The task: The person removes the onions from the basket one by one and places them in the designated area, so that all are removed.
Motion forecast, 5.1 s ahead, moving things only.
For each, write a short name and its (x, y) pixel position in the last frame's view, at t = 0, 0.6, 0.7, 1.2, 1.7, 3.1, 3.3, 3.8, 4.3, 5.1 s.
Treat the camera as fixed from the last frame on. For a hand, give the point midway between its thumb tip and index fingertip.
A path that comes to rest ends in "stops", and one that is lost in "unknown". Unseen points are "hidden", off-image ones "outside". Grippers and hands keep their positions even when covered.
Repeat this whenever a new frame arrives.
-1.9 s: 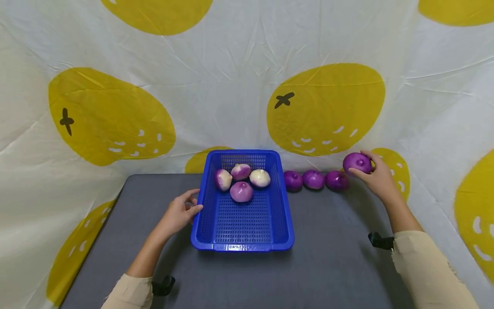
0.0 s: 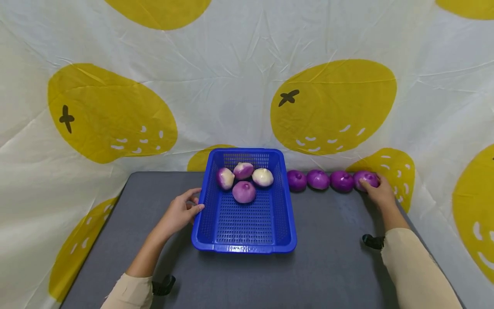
right hand: (378, 176) (379, 161) (375, 156) (330, 148) (288, 153) (246, 190) (246, 190) (246, 194) (245, 198) (244, 198)

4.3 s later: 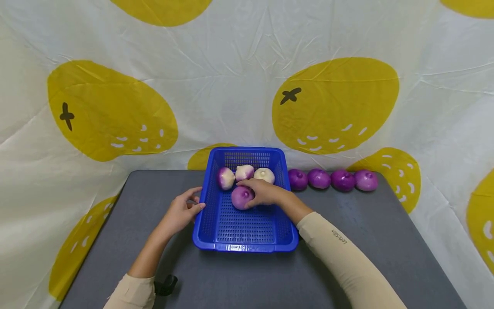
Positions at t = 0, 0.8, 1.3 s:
large light purple onion: (242, 197) (243, 197) (249, 188)

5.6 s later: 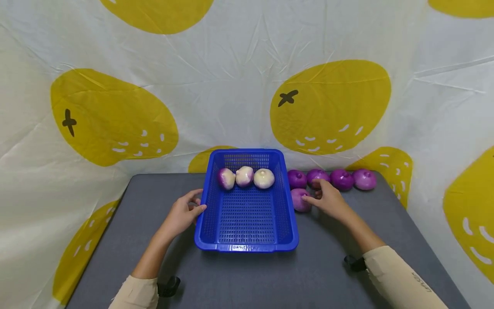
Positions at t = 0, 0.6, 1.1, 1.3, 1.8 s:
right hand: (314, 190) (304, 157) (273, 144) (266, 147) (259, 168)

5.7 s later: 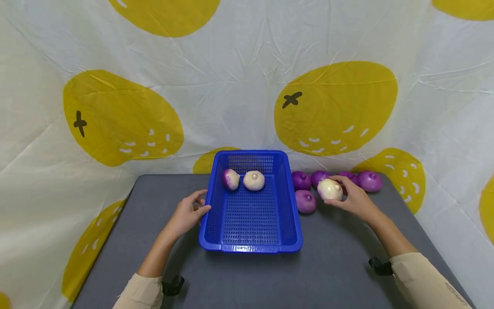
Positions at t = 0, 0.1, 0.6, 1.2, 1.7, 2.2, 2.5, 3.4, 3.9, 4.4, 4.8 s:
white onion: (330, 191) (331, 194) (330, 203) (329, 200) stops
right hand: (334, 191) (335, 195) (335, 205) (334, 202) (336, 200) (342, 192) (337, 177) (275, 142) (258, 156) (257, 171) (257, 175)

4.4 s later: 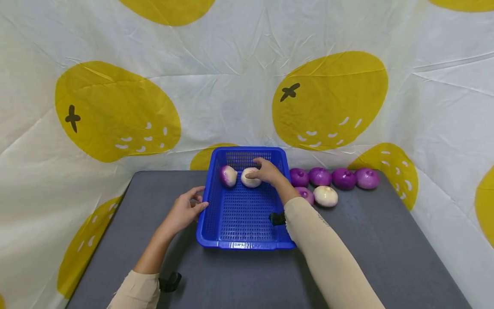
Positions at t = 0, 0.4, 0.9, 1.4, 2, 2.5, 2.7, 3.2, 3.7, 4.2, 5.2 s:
white onion with purple patch: (251, 177) (251, 178) (251, 177) (248, 170) (256, 157) (287, 149) (304, 149) (335, 168) (353, 188) (352, 199) (351, 200)
right hand: (255, 168) (255, 172) (254, 173) (251, 167) (259, 153) (291, 145) (307, 146) (343, 165) (360, 185) (359, 195) (362, 190)

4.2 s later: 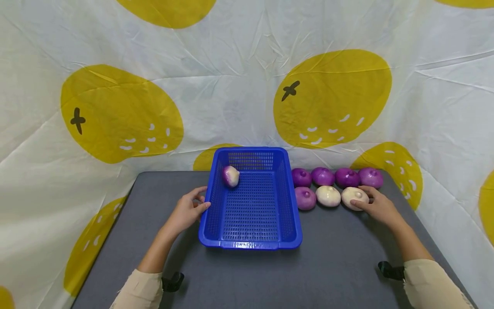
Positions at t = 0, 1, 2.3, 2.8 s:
right hand: (362, 194) (365, 189) (273, 149) (249, 153)

